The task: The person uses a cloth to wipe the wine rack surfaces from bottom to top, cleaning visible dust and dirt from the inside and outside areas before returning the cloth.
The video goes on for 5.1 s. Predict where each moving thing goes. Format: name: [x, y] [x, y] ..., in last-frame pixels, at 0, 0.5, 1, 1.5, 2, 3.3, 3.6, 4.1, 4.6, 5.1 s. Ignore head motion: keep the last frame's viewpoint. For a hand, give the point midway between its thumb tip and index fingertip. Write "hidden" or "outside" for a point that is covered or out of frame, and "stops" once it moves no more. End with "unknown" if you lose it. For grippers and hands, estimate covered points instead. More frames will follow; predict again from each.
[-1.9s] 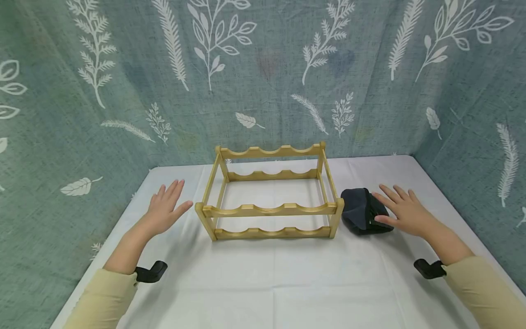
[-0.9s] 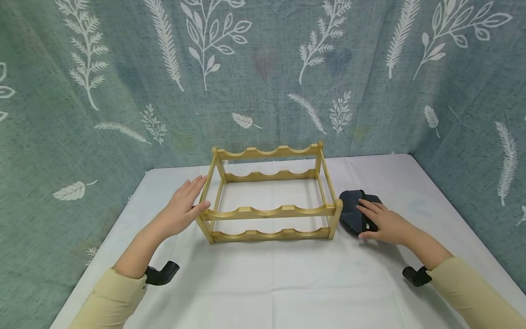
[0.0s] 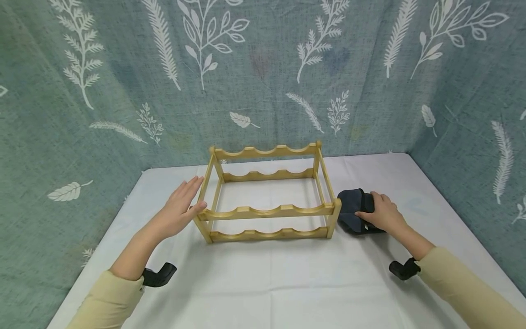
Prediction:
wooden wine rack: [267, 194] [267, 194] [267, 194] [267, 194] [267, 194] [267, 194] [267, 193] [279, 184] [293, 180] [301, 178]
dark gray cloth: [358, 211] [360, 210] [363, 211] [366, 216] [363, 218] [371, 220] [356, 230] [348, 218] [319, 225] [274, 231]
right hand: [352, 203] [357, 197] [356, 208] [353, 208] [350, 212] [361, 219] [346, 227] [339, 216] [309, 220] [265, 227]

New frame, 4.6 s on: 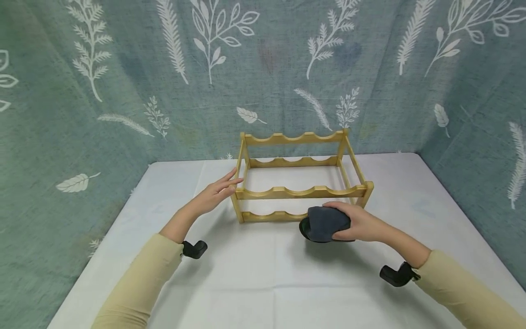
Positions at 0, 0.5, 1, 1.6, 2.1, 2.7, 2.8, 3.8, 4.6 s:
dark gray cloth: [325, 225] [280, 229] [252, 225] [304, 224] [354, 224] [305, 227] [278, 231] [343, 225] [390, 198]
left hand: [230, 183] [241, 180] stops
right hand: [316, 219] [271, 225] [246, 222] [298, 221] [348, 223] [297, 223] [270, 224] [337, 221] [383, 196]

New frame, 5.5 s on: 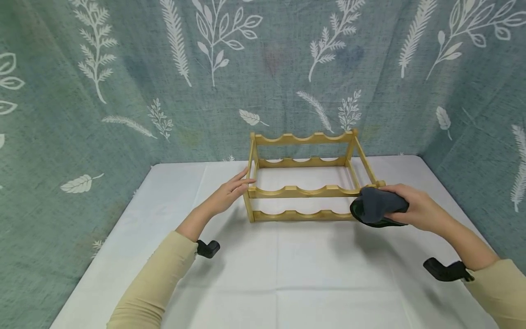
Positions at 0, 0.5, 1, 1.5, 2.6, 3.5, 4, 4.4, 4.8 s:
dark gray cloth: [378, 207] [315, 208] [253, 208] [313, 204] [276, 212] [251, 211] [310, 202] [366, 204] [380, 188]
right hand: [371, 204] [308, 204] [250, 203] [308, 199] [270, 206] [247, 207] [305, 197] [362, 199] [375, 183]

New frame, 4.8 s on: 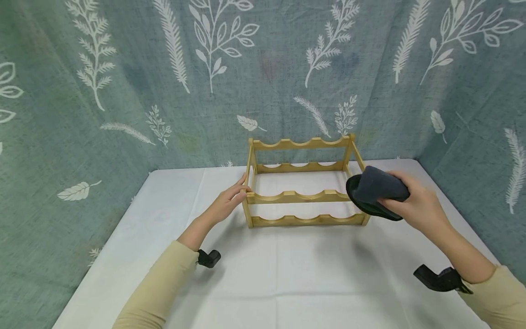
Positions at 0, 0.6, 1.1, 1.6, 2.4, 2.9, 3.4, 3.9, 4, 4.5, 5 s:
wooden wine rack: [308, 182] [313, 194] [315, 201] stops
dark gray cloth: [377, 191] [347, 154] [307, 164] [278, 185] [283, 192] [331, 190] [307, 191] [266, 194] [270, 193] [317, 192] [333, 189]
left hand: [241, 192] [241, 208] [241, 216] [247, 192] stops
right hand: [372, 186] [340, 148] [297, 158] [266, 181] [273, 188] [320, 187] [296, 186] [256, 190] [260, 190] [307, 188] [320, 184]

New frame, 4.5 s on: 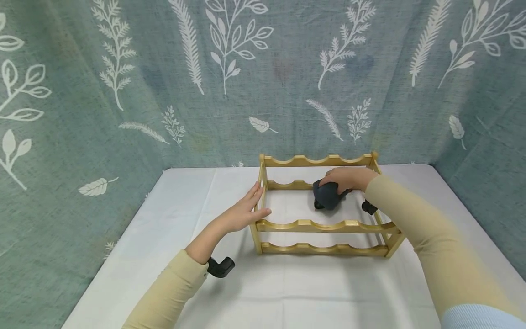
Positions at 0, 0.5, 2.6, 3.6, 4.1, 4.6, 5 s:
dark gray cloth: [328, 195] [344, 193] [357, 172] [274, 176] [312, 174] [357, 169] [372, 155]
right hand: [318, 191] [331, 187] [344, 169] [266, 170] [302, 166] [346, 161] [362, 147]

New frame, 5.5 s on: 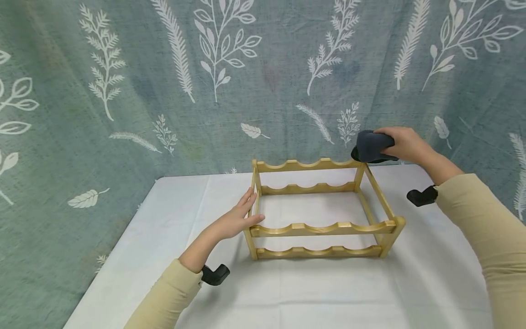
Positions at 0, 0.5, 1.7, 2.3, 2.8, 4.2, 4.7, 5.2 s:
wooden wine rack: [321, 207] [321, 207] [312, 207] [301, 209] [300, 208] [301, 210] [294, 207] [294, 206]
dark gray cloth: [373, 147] [367, 158] [377, 172] [367, 173] [368, 174] [370, 207] [358, 216] [344, 208]
left hand: [251, 202] [249, 202] [236, 196] [228, 179] [286, 216] [255, 211] [244, 199] [243, 209]
right hand: [367, 143] [361, 157] [371, 169] [363, 174] [364, 175] [358, 204] [348, 209] [334, 207]

